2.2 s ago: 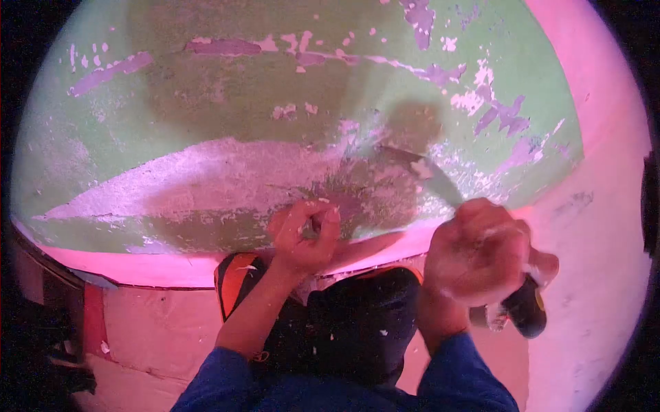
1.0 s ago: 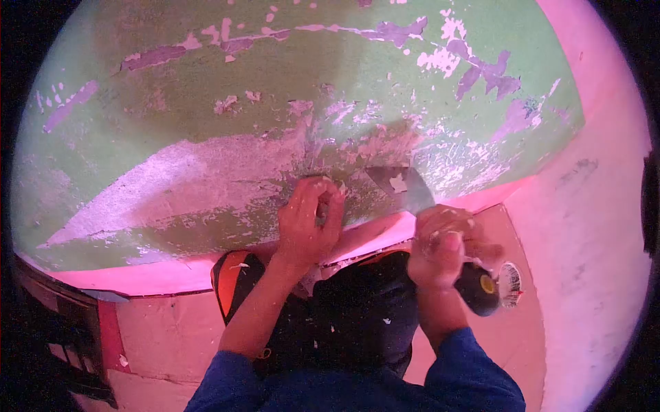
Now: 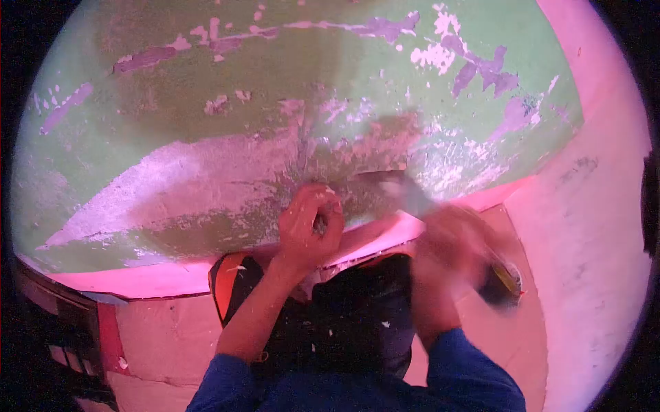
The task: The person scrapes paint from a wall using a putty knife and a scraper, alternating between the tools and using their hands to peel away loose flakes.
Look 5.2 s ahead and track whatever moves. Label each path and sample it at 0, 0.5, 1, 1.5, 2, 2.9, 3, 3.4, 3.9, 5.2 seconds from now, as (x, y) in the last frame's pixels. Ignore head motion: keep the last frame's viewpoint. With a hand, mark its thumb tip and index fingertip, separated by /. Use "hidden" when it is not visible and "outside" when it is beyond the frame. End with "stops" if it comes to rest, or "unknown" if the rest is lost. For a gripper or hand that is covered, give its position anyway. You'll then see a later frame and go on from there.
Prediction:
putty knife with black and yellow handle: (433, 216) (452, 228) (474, 245) (458, 249) (466, 227) (497, 206) (503, 173) (517, 189) (544, 196) (455, 339)
left hand: (333, 203)/(331, 196) (331, 203)/(330, 198) (328, 203)/(330, 197) (327, 199)/(326, 196) (336, 206)/(337, 202) (333, 205)/(332, 201) (340, 210)/(340, 205) (342, 208)/(341, 205) (349, 213)/(350, 210) (375, 170)/(385, 157)
right hand: (416, 216)/(414, 201) (427, 225)/(434, 228) (493, 268)/(491, 260) (474, 254)/(474, 241) (440, 212)/(443, 197) (537, 222)/(527, 242) (548, 194)/(542, 214) (592, 235)/(580, 236) (587, 219)/(572, 220) (486, 348)/(477, 340)

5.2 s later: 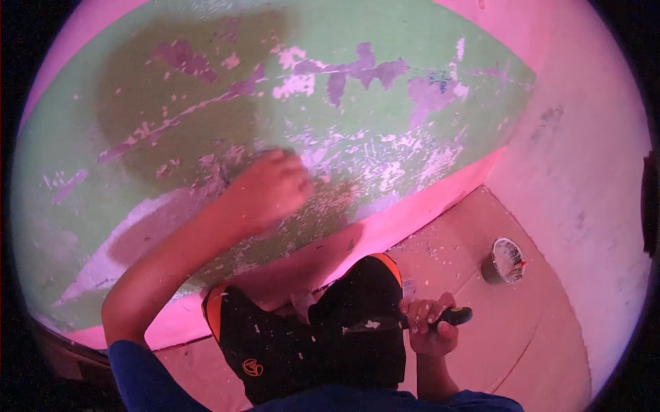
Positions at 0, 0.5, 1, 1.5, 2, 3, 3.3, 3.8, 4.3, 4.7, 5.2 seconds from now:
putty knife with black and yellow handle: (406, 321) (385, 330) (386, 328) (381, 320) (370, 313) (247, 186) (280, 162) (315, 239) (376, 297) (369, 295) (364, 297)
left hand: (287, 188)/(293, 176) (289, 244)/(318, 226) (302, 207)/(314, 175) (279, 217)/(279, 178) (292, 270)/(301, 241) (175, 212)/(162, 188) (176, 212)/(162, 188) (171, 186)/(160, 179) (167, 183)/(156, 180) (150, 178)/(133, 176) (169, 170)/(161, 165)
right hand: (444, 325)/(435, 319) (420, 339)/(412, 330) (420, 330)/(412, 323) (421, 310)/(411, 308) (415, 299)/(406, 298) (285, 190)/(304, 220) (349, 106)/(349, 187) (393, 239)/(378, 253) (417, 270)/(414, 279) (410, 265)/(404, 272) (402, 268)/(398, 277)

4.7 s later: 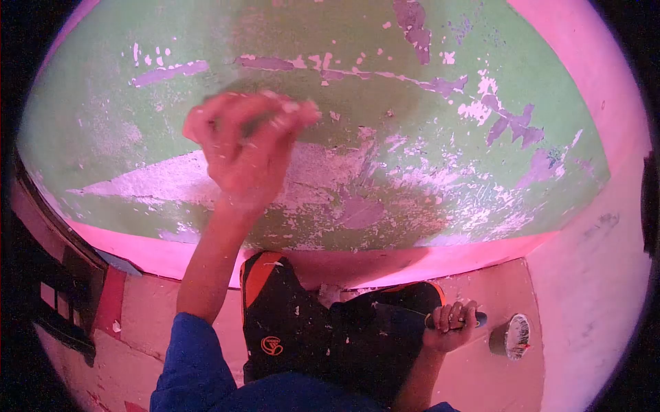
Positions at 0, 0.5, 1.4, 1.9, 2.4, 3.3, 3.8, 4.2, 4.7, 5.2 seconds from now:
putty knife with black and yellow handle: (427, 321) (422, 321) (455, 319) (412, 128) (386, 110) (466, 241) (478, 219) (486, 209) (503, 191) (509, 192)
left hand: (298, 117)/(285, 104) (319, 120)/(319, 111) (341, 264)/(356, 258) (243, 173)/(243, 176) (249, 175)/(243, 175) (465, 210)/(473, 221) (486, 172)/(500, 206) (489, 171)/(502, 205) (498, 143)/(521, 186) (500, 143)/(522, 190)
right hand: (474, 308)/(467, 313) (467, 308)/(460, 315) (511, 317)/(497, 321) (626, 143)/(597, 143) (593, 86)/(560, 124) (449, 277)/(464, 256) (465, 243)/(479, 219) (476, 242)/(490, 215) (488, 229)/(502, 198) (498, 227)/(509, 197)

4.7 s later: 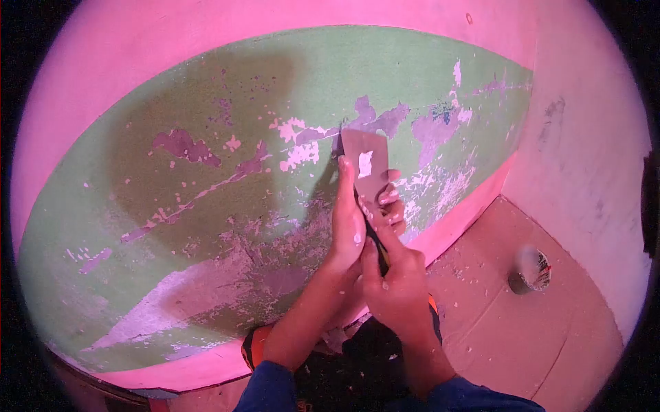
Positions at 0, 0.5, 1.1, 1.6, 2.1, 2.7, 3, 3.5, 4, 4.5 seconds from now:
putty knife with black and yellow handle: (369, 206) (376, 203) (374, 210) (373, 267) (452, 294) (350, 236) (359, 250) (375, 310) (374, 318) (364, 317)
left hand: (338, 166)/(397, 182) (341, 164)/(400, 184) (335, 156)/(396, 182) (329, 229)/(386, 233) (364, 334)/(393, 338) (292, 360)/(298, 353) (310, 351)/(316, 346) (283, 263)/(281, 254) (272, 262)/(277, 255) (277, 257)/(274, 247)
right hand: (370, 252)/(371, 215) (378, 245)/(377, 209) (373, 252)/(374, 214) (380, 313)/(382, 276) (473, 274)/(468, 278) (381, 222)/(371, 230) (387, 254)/(394, 265) (379, 295)/(386, 302) (372, 299)/(381, 307) (362, 304)/(372, 309)

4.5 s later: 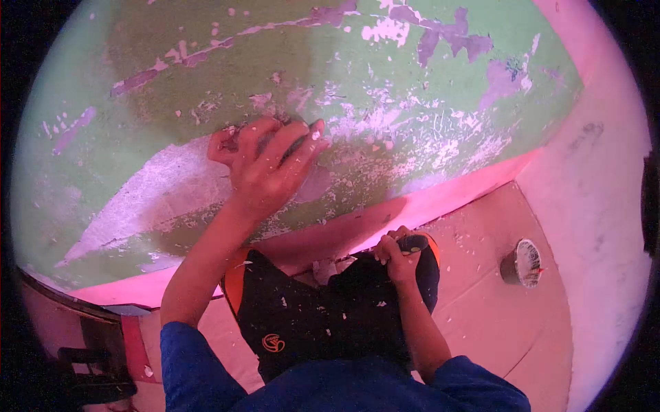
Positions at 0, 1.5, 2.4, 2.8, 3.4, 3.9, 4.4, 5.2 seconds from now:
putty knife with black and yellow handle: (382, 250) (383, 252) (382, 253) (437, 229) (458, 237) (420, 228) (332, 267) (343, 257)
left hand: (312, 149)/(315, 134) (326, 254)/(329, 243) (334, 272)/(347, 240) (343, 247)/(352, 221) (357, 264)/(368, 245) (318, 241)/(326, 206) (295, 239)/(317, 236) (289, 246)/(306, 240)
right hand: (383, 236)/(393, 244) (377, 240)/(386, 249) (383, 239)/(391, 249) (476, 219)/(469, 227) (519, 247)/(505, 255) (513, 245)/(486, 234) (373, 305)/(358, 274) (349, 264)/(347, 261)

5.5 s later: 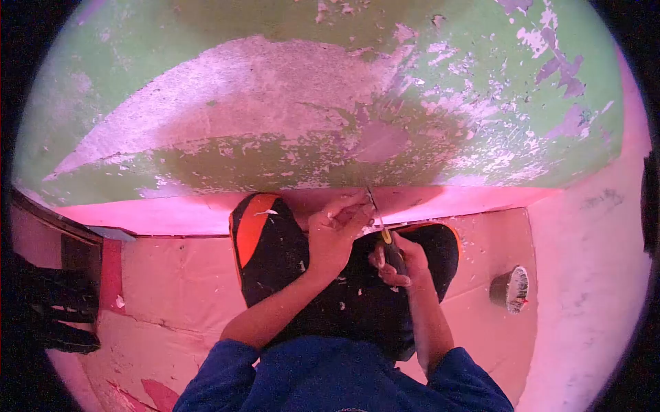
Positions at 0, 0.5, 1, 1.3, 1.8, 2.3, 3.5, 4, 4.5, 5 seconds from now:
putty knife with black and yellow handle: (385, 233) (394, 236) (441, 226) (438, 236) (386, 216) (363, 218) (351, 194) (326, 252) (320, 223) (319, 221)
left hand: (365, 211)/(364, 196) (377, 203)/(373, 195) (354, 232)/(353, 225) (359, 231)/(365, 224) (366, 198)/(379, 199) (345, 165)/(357, 166) (322, 136)/(336, 132) (307, 198)/(315, 191) (299, 171)/(315, 186) (296, 175)/(307, 180)
right hand: (396, 231)/(380, 262) (400, 235)/(399, 267) (448, 233)/(426, 242) (438, 249)/(423, 239) (383, 237)/(397, 211) (363, 231)/(365, 206) (334, 219)/(356, 189) (316, 241)/(317, 216) (312, 242)/(317, 216) (302, 233)/(306, 209)

